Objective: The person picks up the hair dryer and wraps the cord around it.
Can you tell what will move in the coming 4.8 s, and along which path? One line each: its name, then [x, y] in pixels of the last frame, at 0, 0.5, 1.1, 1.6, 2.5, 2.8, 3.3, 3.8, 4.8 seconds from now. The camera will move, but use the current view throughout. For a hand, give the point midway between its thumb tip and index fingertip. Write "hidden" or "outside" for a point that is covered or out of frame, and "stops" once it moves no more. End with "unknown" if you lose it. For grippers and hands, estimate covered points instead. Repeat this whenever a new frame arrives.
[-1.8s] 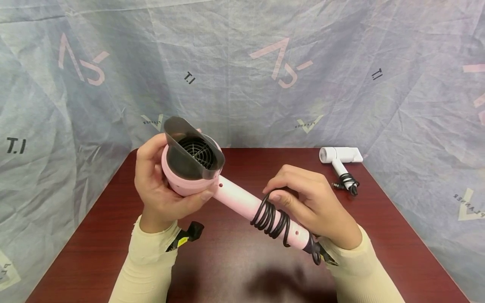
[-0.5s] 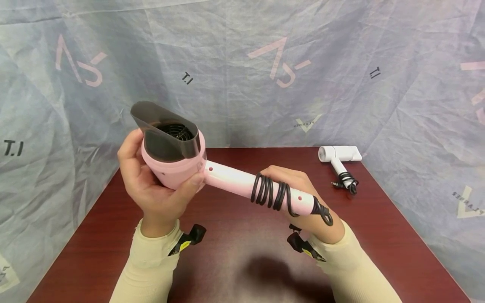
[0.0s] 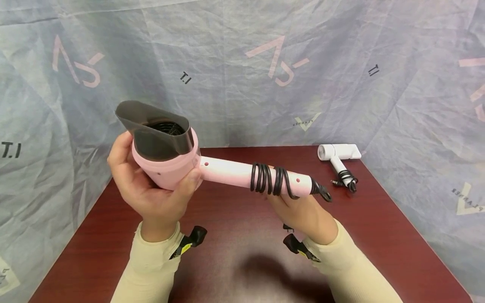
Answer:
pink hair dryer with black cord: [196, 166] [196, 162] [188, 159] [178, 152] [186, 150] [196, 154] [216, 165] [221, 175] [220, 190]
left hand: [168, 152] [168, 146] [157, 141] [146, 137] [162, 138] [177, 139] [200, 148] [210, 159] [199, 171]
right hand: [260, 188] [252, 188] [246, 197] [243, 205] [255, 207] [262, 201] [277, 185] [283, 177] [283, 181]

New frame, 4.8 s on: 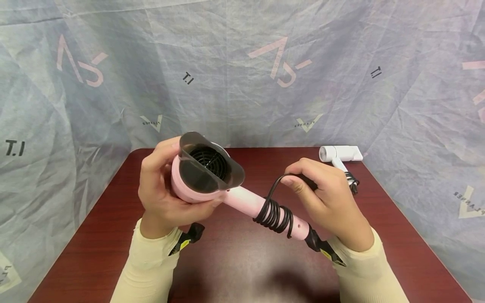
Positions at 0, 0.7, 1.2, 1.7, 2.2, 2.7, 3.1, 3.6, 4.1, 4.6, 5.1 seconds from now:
pink hair dryer with black cord: [222, 189] [216, 185] [206, 177] [199, 169] [198, 159] [203, 157] [206, 156] [220, 163] [224, 175] [224, 184] [224, 187]
left hand: [202, 170] [190, 167] [179, 159] [174, 152] [172, 141] [183, 137] [186, 140] [206, 147] [216, 156] [213, 165] [211, 166]
right hand: [285, 182] [270, 181] [260, 183] unknown

